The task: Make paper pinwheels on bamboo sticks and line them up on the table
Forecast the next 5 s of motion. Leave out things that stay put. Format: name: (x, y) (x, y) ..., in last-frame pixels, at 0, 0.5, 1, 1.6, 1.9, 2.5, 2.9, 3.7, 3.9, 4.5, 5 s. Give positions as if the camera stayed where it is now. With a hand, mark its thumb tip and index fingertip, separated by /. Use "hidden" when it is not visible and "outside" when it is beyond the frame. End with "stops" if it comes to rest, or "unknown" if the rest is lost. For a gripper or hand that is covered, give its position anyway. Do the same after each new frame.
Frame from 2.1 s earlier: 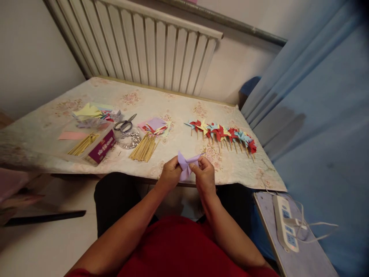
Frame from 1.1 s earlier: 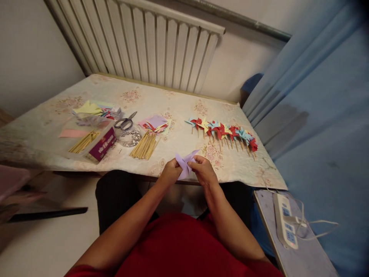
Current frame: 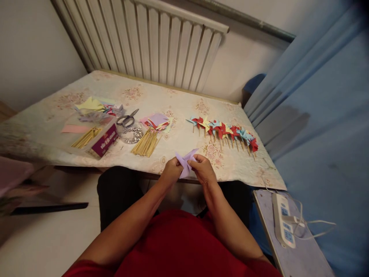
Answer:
purple paper pinwheel on a bamboo stick: (186, 162) (191, 159) (187, 152) (190, 151) (190, 151) (189, 151) (187, 151) (185, 152) (182, 153) stops
left hand: (185, 168)/(189, 161) (188, 173)/(186, 173) (187, 167)/(183, 171) (190, 167)/(186, 170) (191, 171)/(186, 171) (189, 173)/(186, 172) (188, 172)/(184, 173) (177, 154)/(176, 153) (180, 150)/(177, 149) stops
right hand: (188, 161)/(190, 161) (193, 158)/(195, 157) (204, 150)/(201, 153) (190, 162)/(191, 166) (188, 162)/(190, 169) (189, 163)/(192, 169) (184, 168)/(185, 168) (186, 170)/(186, 172) stops

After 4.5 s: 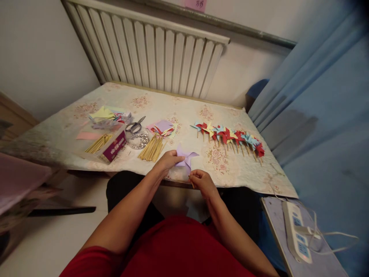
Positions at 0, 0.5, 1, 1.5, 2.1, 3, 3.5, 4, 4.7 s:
purple paper pinwheel on a bamboo stick: (186, 158) (187, 158) (186, 159) (184, 158) (185, 157) (192, 155) (199, 154) (218, 149) (245, 148)
left hand: (187, 158)/(183, 157) (187, 157)/(184, 156) (188, 158)/(185, 157) (184, 156)/(183, 155) (176, 151)/(178, 156) (183, 160)/(180, 162) (187, 154)/(186, 160) (185, 159)/(183, 162) (185, 160)/(184, 160)
right hand: (189, 176)/(190, 177) (190, 176)/(191, 178) (189, 177)/(191, 178) (187, 180)/(187, 178) (190, 178)/(190, 177) (195, 176)/(194, 174) (201, 174)/(200, 172) (218, 168)/(217, 167) (246, 163)/(244, 163)

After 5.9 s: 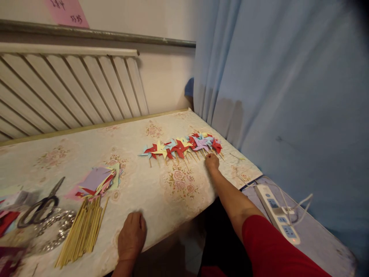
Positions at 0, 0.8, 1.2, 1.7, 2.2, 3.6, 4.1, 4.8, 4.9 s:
purple paper square: (96, 178) (96, 178) (96, 178) (96, 178) (96, 178) (96, 180) (99, 177) (108, 169) (109, 166)
left hand: (142, 216)/(142, 217) (139, 223)/(143, 222) (135, 226)/(140, 226) (124, 224)/(128, 225) (125, 223)/(127, 226) (124, 225)/(125, 227) (125, 224)/(127, 226) (123, 223)/(125, 224) (123, 221)/(125, 223)
right hand: (208, 157)/(206, 157) (206, 179)/(205, 175) (193, 189)/(192, 187) (143, 187)/(145, 187) (104, 186)/(101, 184) (96, 191)/(99, 190) (99, 181)/(100, 185) (105, 173)/(109, 176) (106, 170)/(110, 173)

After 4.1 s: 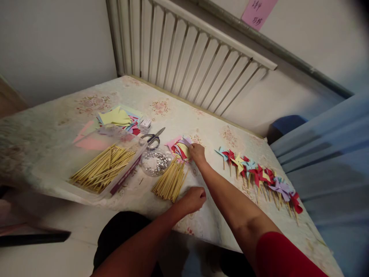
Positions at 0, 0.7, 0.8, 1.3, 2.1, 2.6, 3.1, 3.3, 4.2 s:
purple paper square: (187, 142) (195, 142) (199, 140) (214, 153) (206, 178) stops
left hand: (204, 199)/(204, 201) (203, 197)/(204, 199) (203, 195)/(204, 198) (205, 177)/(202, 174) (206, 178)/(205, 174) stops
right hand: (192, 147)/(188, 150) (197, 144)/(196, 148) (201, 143)/(199, 146) (222, 154)/(220, 155) (212, 182)/(210, 177) (207, 182)/(208, 179) stops

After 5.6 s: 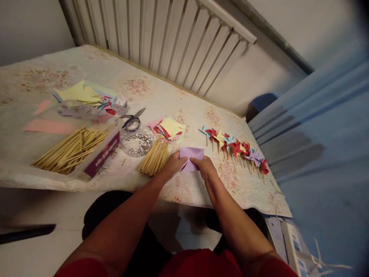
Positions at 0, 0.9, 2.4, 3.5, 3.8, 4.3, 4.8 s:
purple paper square: (191, 158) (202, 157) (198, 158) (194, 159) stops
left hand: (189, 158)/(188, 156) (188, 164)/(196, 160) (191, 156)/(190, 156) (191, 159)/(189, 159) (191, 159)/(188, 159) (191, 160)/(188, 155) (192, 159)/(190, 156)
right hand: (190, 158)/(191, 156) (201, 157)/(201, 154) (196, 162)/(197, 158) (193, 163)/(193, 160) (193, 163)/(192, 160) (192, 161)/(192, 159) (192, 159)/(192, 157)

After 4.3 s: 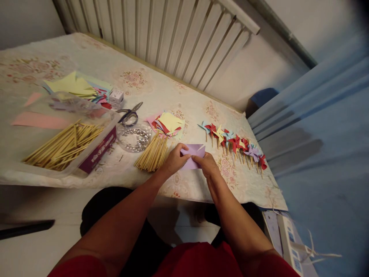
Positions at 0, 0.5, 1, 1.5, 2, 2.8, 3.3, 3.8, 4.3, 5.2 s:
left hand: (190, 155)/(187, 150) (191, 155)/(189, 152) (189, 156)/(188, 152) (189, 156)/(188, 154) (189, 156)/(188, 153) (188, 156)/(187, 153) (188, 157)/(188, 155) (188, 158)/(188, 158) (190, 159)/(191, 157) (192, 157)/(192, 155)
right hand: (192, 156)/(191, 154) (191, 154)/(191, 153) (189, 155)/(189, 154) (189, 156)/(189, 154) (194, 161)/(195, 160) (196, 166)/(192, 162) (193, 164)/(191, 162) (192, 166)/(188, 165) (191, 165)/(189, 165) (194, 160)/(192, 160)

